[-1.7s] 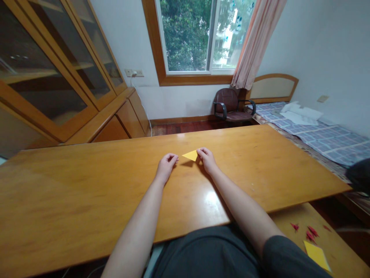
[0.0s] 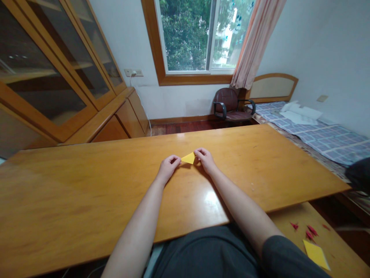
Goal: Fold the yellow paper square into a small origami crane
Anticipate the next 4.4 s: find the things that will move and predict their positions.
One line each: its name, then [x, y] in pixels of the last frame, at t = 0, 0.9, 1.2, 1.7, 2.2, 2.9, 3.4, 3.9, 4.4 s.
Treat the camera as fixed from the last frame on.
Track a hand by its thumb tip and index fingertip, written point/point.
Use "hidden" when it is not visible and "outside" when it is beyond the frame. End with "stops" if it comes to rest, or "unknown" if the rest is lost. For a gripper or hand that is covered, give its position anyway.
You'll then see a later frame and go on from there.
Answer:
right hand: [195, 151]/[195, 154] [197, 150]/[197, 153] [198, 148]/[197, 153] [194, 152]/[194, 154] [194, 152]/[194, 155] [194, 151]/[194, 154] [192, 154]/[192, 156] [191, 156]/[190, 157] [187, 160]/[188, 161]

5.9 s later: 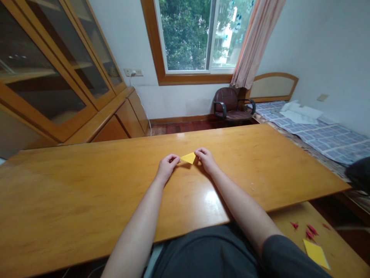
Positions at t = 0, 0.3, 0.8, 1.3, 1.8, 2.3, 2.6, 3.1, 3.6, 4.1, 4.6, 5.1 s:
left hand: [179, 158]/[179, 160] [179, 157]/[178, 153] [186, 163]/[186, 157] [188, 164]/[187, 157] [185, 161]/[186, 158] [182, 161]/[184, 159] [179, 158]/[179, 155] [178, 158]/[177, 150] [176, 159]/[182, 156] [181, 161]/[182, 158] [182, 163]/[183, 160] [179, 157]/[180, 156]
right hand: [195, 152]/[197, 155] [196, 151]/[197, 154] [194, 152]/[196, 156] [193, 152]/[195, 156] [192, 153]/[194, 157] [191, 153]/[192, 159] [186, 160]/[186, 153] [187, 164]/[183, 163] [188, 161]/[186, 161] [189, 160]/[188, 158] [188, 163]/[185, 159] [187, 163]/[187, 162]

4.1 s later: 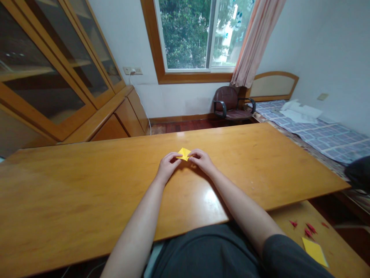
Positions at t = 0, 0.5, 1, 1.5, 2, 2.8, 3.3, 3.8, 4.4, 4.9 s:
folded yellow origami paper: [184, 154] [185, 157] [183, 157] [183, 160] [184, 162] stops

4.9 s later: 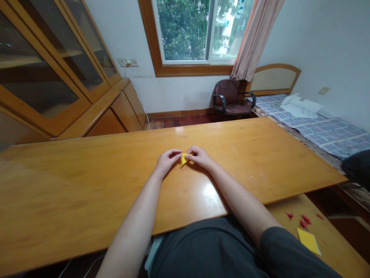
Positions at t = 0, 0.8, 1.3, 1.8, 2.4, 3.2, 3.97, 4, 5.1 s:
folded yellow origami paper: [183, 159] [184, 160] [184, 155] [186, 157] [187, 156] [186, 154] stops
right hand: [185, 156]/[188, 157] [185, 156]/[188, 157] [185, 156]/[187, 144] stops

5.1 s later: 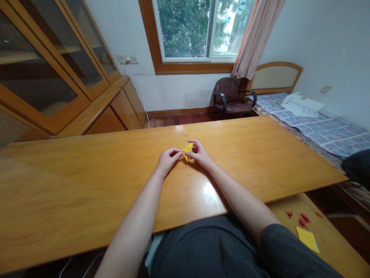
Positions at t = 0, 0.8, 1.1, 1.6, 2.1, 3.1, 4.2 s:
right hand: [186, 153]/[188, 142] [186, 152]/[186, 149] [186, 153]/[186, 150] [186, 153]/[186, 150] [185, 153]/[186, 150] [185, 154]/[186, 148] [186, 154]/[187, 145]

